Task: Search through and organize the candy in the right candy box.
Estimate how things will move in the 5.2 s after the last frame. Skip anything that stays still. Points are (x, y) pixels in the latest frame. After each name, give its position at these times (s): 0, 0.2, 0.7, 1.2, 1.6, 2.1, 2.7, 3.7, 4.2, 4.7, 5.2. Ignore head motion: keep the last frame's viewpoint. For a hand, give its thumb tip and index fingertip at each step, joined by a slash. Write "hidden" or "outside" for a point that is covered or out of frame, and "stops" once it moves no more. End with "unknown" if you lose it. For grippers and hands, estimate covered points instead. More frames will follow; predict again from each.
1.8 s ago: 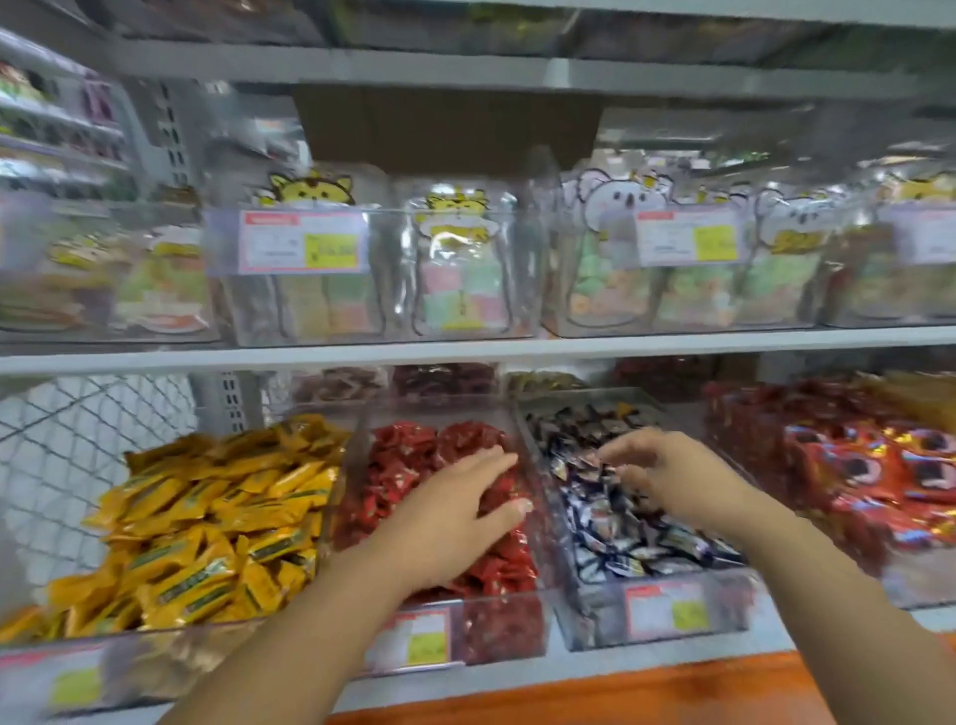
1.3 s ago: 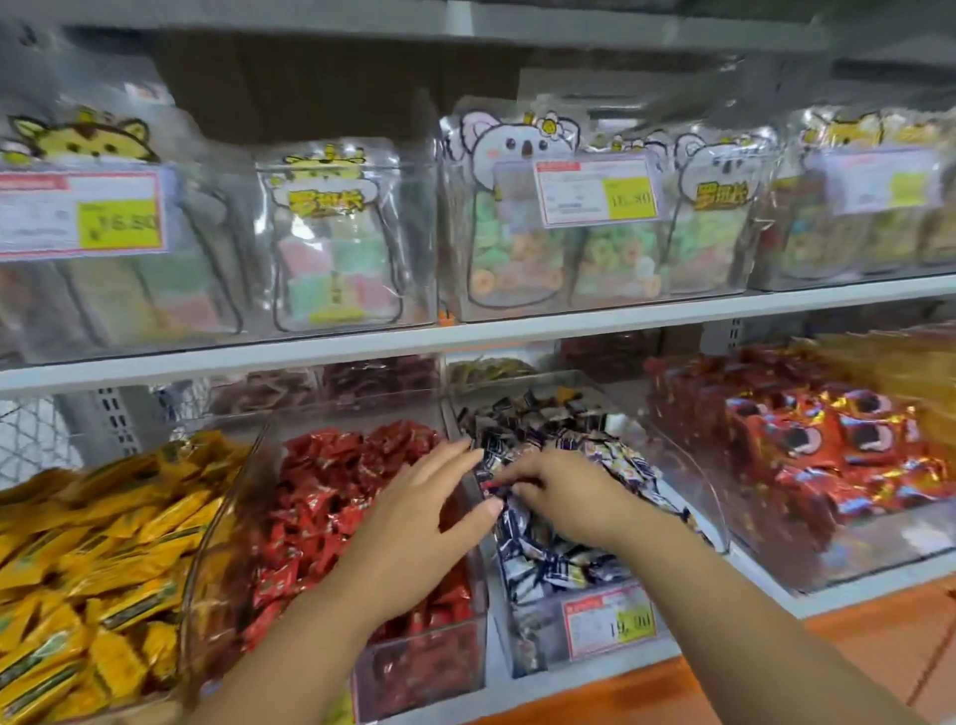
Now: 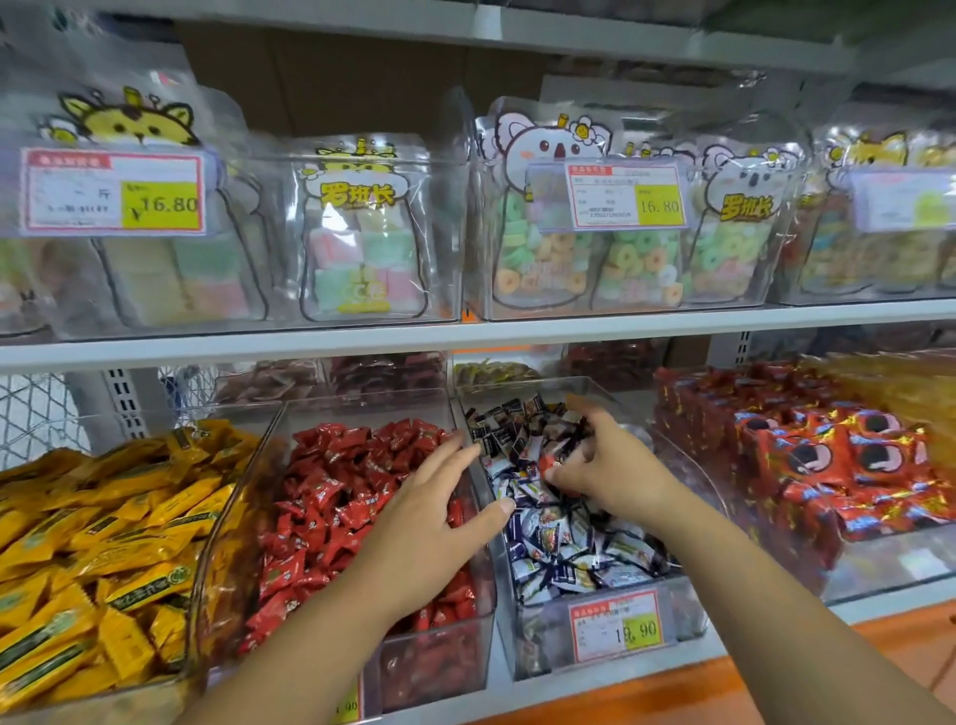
small bunch of yellow wrapped candies: hidden hidden hidden hidden hidden hidden (584, 465) (549, 460) (543, 468) (548, 443) (489, 440)
left hand: (513, 497)/(487, 433) (513, 502)/(487, 436) (513, 499)/(485, 433) (513, 499)/(489, 435) (514, 497)/(491, 430) (513, 497)/(492, 433) (514, 498)/(495, 434) (514, 496)/(495, 432) (514, 498)/(497, 433) (512, 485)/(504, 437) (485, 441)/(494, 427)
right hand: (544, 471)/(564, 408) (542, 443)/(547, 433) (552, 509)/(554, 454) (544, 517)/(527, 469) (584, 433)/(560, 423) (570, 520)/(569, 446) (561, 437)/(560, 407) (548, 440)/(550, 430) (526, 455)/(534, 425) (543, 415)/(537, 398) (503, 416)/(494, 399)

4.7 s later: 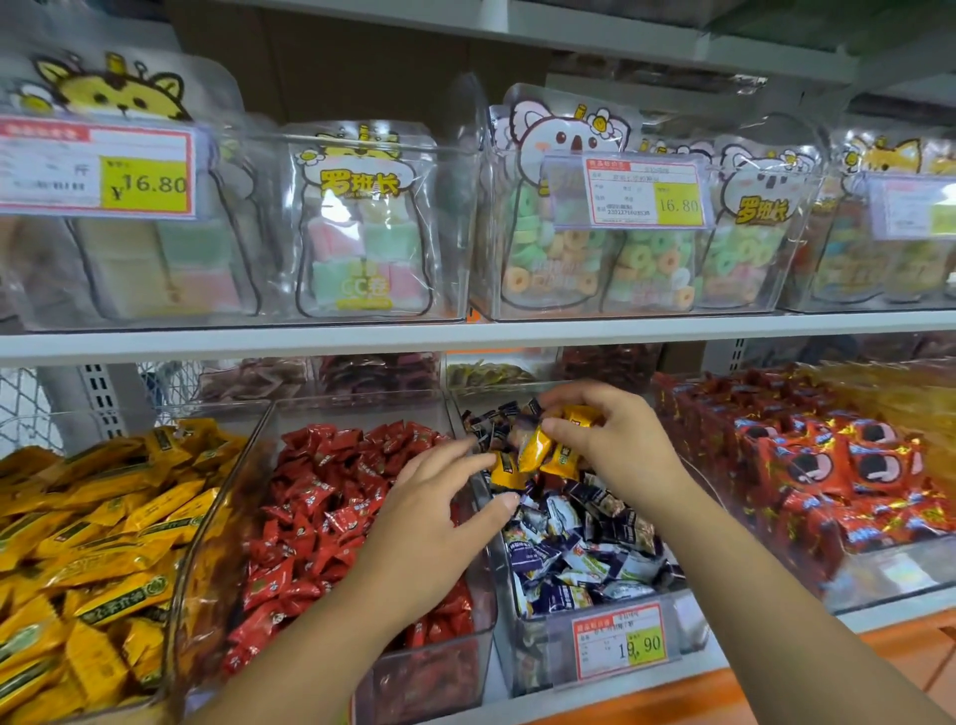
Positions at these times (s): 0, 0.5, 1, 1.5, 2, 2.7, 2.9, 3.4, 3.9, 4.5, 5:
small bunch of yellow wrapped candies: (550, 448) (490, 446) (419, 443) (410, 441) (419, 438) (419, 457) (417, 458) (413, 472) (396, 480) (377, 478) (367, 483)
yellow wrapped candy: (506, 472) (500, 468) (495, 465) (497, 451) (448, 461) (433, 511) (432, 513) (426, 532) (404, 545) (388, 537) (384, 546)
yellow wrapped candy: hidden hidden (570, 405) (570, 405) (570, 405) (562, 429) (560, 435) (513, 428) (452, 463) (426, 457) (421, 458)
red wrapped candies: hidden hidden hidden hidden hidden (534, 471) (534, 471) (534, 471) (534, 471) (533, 473) (483, 408)
left hand: (514, 493)/(504, 442) (486, 447)/(495, 432) (429, 448)/(438, 437) (442, 452)/(443, 444) (470, 450)/(453, 421) (463, 465)/(444, 397) (465, 465)/(444, 398) (464, 482)/(441, 410) (441, 480)/(434, 474) (418, 474)/(414, 468) (413, 478)/(407, 470)
right hand: (544, 419)/(539, 402) (505, 420)/(497, 403) (495, 472)/(493, 438) (505, 443)/(495, 431) (498, 414)/(484, 420) (574, 421)/(570, 437) (565, 435)/(567, 447) (519, 432)/(531, 411) (558, 424)/(540, 413) (521, 486)/(515, 465) (465, 413)/(462, 399)

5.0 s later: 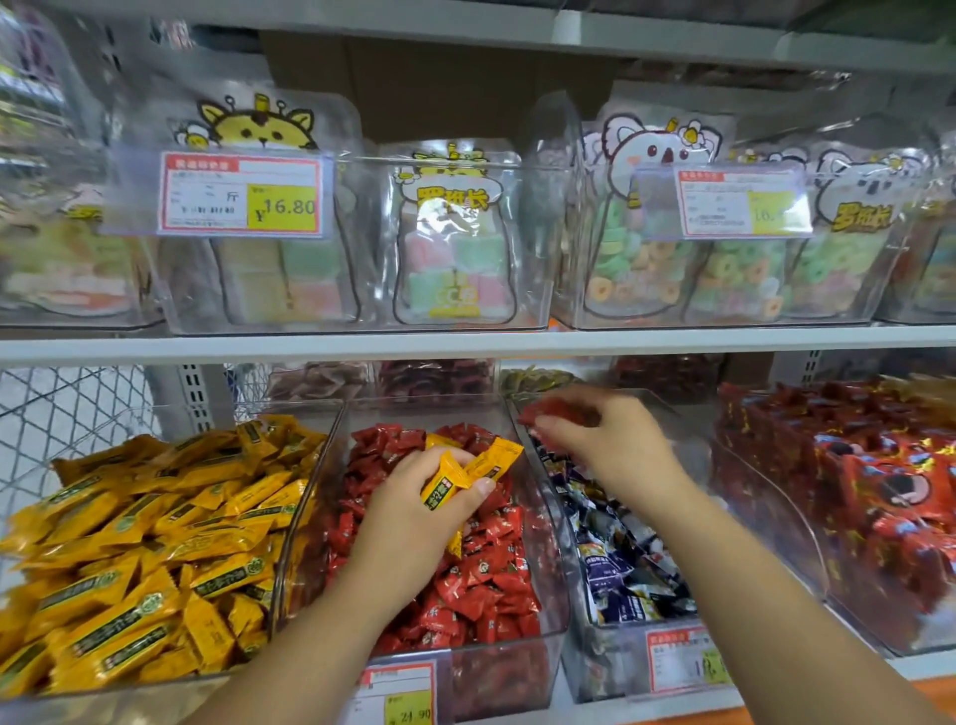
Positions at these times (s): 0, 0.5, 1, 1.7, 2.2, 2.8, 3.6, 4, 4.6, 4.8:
pile of navy and white wrapped candies: (605, 546) (605, 546) (605, 546) (634, 544) (641, 535) stops
small bunch of yellow wrapped candies: (442, 481) (440, 481) (446, 481) (438, 482) (443, 480) (443, 479) (321, 450) (126, 455) hidden hidden
yellow wrapped candy: (494, 460) (490, 458) (496, 461) (485, 459) (491, 458) (490, 457) (368, 443) (169, 445) hidden hidden
handful of yellow wrapped candies: hidden hidden hidden (610, 482) (650, 427) (616, 451) (522, 431) (226, 433) (244, 464) hidden
left hand: (486, 479)/(479, 471) (484, 477)/(478, 469) (489, 481)/(483, 471) (482, 481)/(476, 471) (485, 478)/(480, 472) (486, 477)/(481, 470) (364, 462)/(346, 439) (159, 456)/(142, 425) (202, 475)/(197, 420) (331, 464)/(332, 417)
right hand: (535, 418)/(532, 404) (636, 437)/(636, 408) (604, 432)/(601, 445) (588, 496)/(588, 455) (641, 417)/(630, 398) (608, 462)/(624, 467) (500, 426)/(498, 422) (214, 431)/(202, 407) (233, 442)/(260, 390) (469, 423)/(449, 406)

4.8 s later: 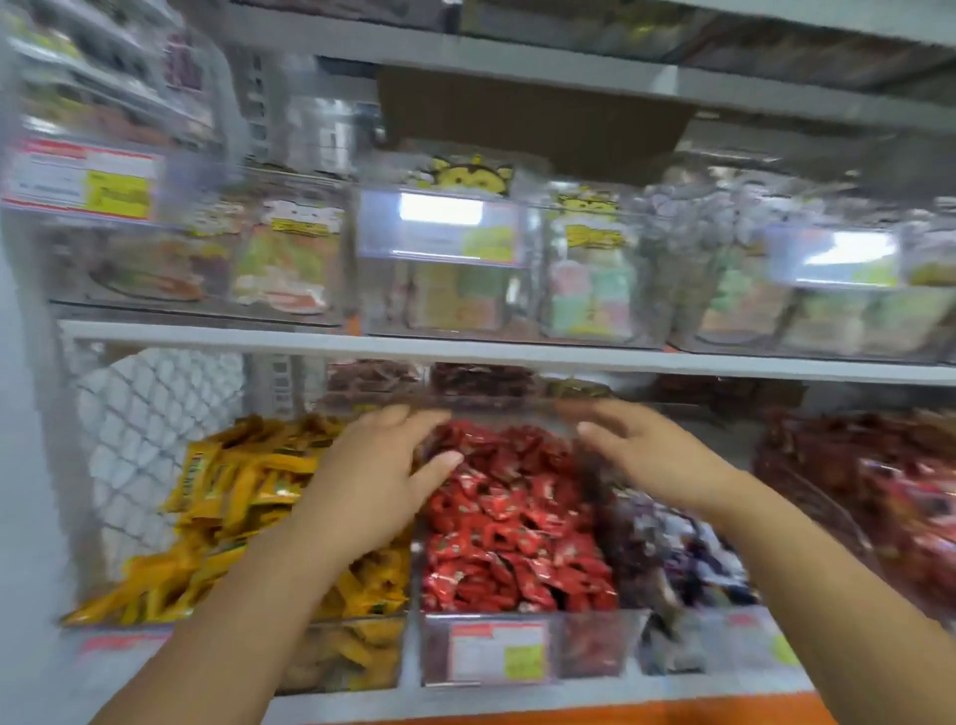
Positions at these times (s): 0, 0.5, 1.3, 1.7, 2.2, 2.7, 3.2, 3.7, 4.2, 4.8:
pile of navy and white wrapped candies: (680, 550) (680, 550) (680, 550) (698, 540) (712, 543) (707, 540) (700, 544) (746, 531) stops
red wrapped candy: hidden (696, 457) (619, 424) hidden hidden hidden hidden hidden hidden hidden
handful of red wrapped candies: hidden hidden hidden hidden hidden hidden hidden (712, 438) (778, 557) (778, 557)
left hand: (466, 452)/(450, 411) (687, 515)/(657, 464) (700, 530)/(683, 484) (701, 531)/(678, 485) (697, 528)/(679, 483) (679, 522)/(666, 476) stops
right hand: (573, 425)/(550, 409) (739, 495)/(722, 492) (629, 426)/(620, 405) (684, 500)/(697, 464) (667, 491)/(666, 462) (680, 448)/(675, 454) (658, 498)/(663, 458) (684, 468)/(677, 438) (759, 496)/(732, 475) (726, 473)/(702, 460)

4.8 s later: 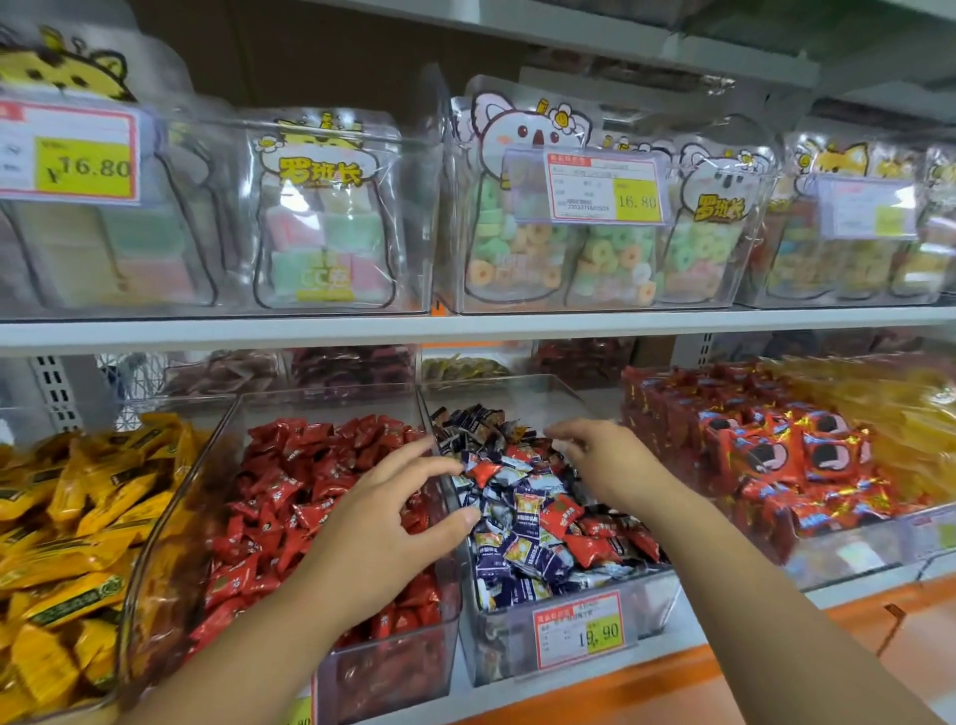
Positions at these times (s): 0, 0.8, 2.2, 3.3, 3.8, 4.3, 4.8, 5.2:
small bunch of red wrapped candies: (518, 454) (497, 458) (513, 440) (511, 456) (528, 432) (501, 454) (408, 401) hidden
left hand: (478, 514)/(474, 466) (478, 513)/(472, 464) (473, 540)/(471, 461) stops
right hand: (564, 442)/(544, 431) (507, 454)/(490, 445) (538, 438)/(522, 418) (524, 473)/(502, 459) (521, 446)/(505, 430) (489, 473)/(494, 447) (403, 414)/(406, 389) (498, 426)/(477, 417)

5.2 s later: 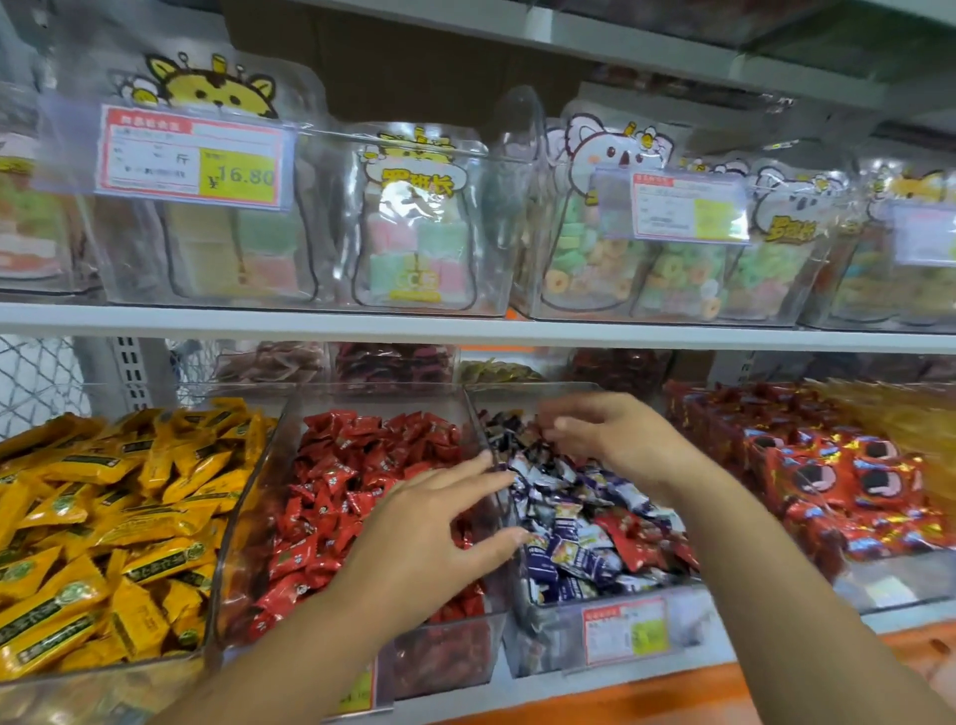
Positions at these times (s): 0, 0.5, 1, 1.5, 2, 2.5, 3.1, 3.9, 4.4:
handful of red wrapped candies: (633, 541) (639, 540) (665, 478) (642, 448) (412, 450) hidden hidden hidden hidden
yellow wrapped candy: hidden hidden hidden hidden hidden hidden hidden (530, 401) (437, 453)
left hand: (533, 537)/(529, 473) (538, 538)/(527, 470) (530, 542)/(522, 470) (524, 555)/(527, 472) (493, 579)/(509, 510) (517, 515)/(519, 438) (524, 513)/(525, 440) (513, 498)/(513, 436) (449, 458)/(460, 445)
right hand: (552, 430)/(532, 419) (618, 569)/(588, 506) (651, 503)/(631, 486) (619, 470)/(607, 454) (437, 411)/(431, 386) (606, 442)/(591, 431) (552, 405)/(535, 401) (544, 383)/(546, 386) (473, 421)/(466, 423)

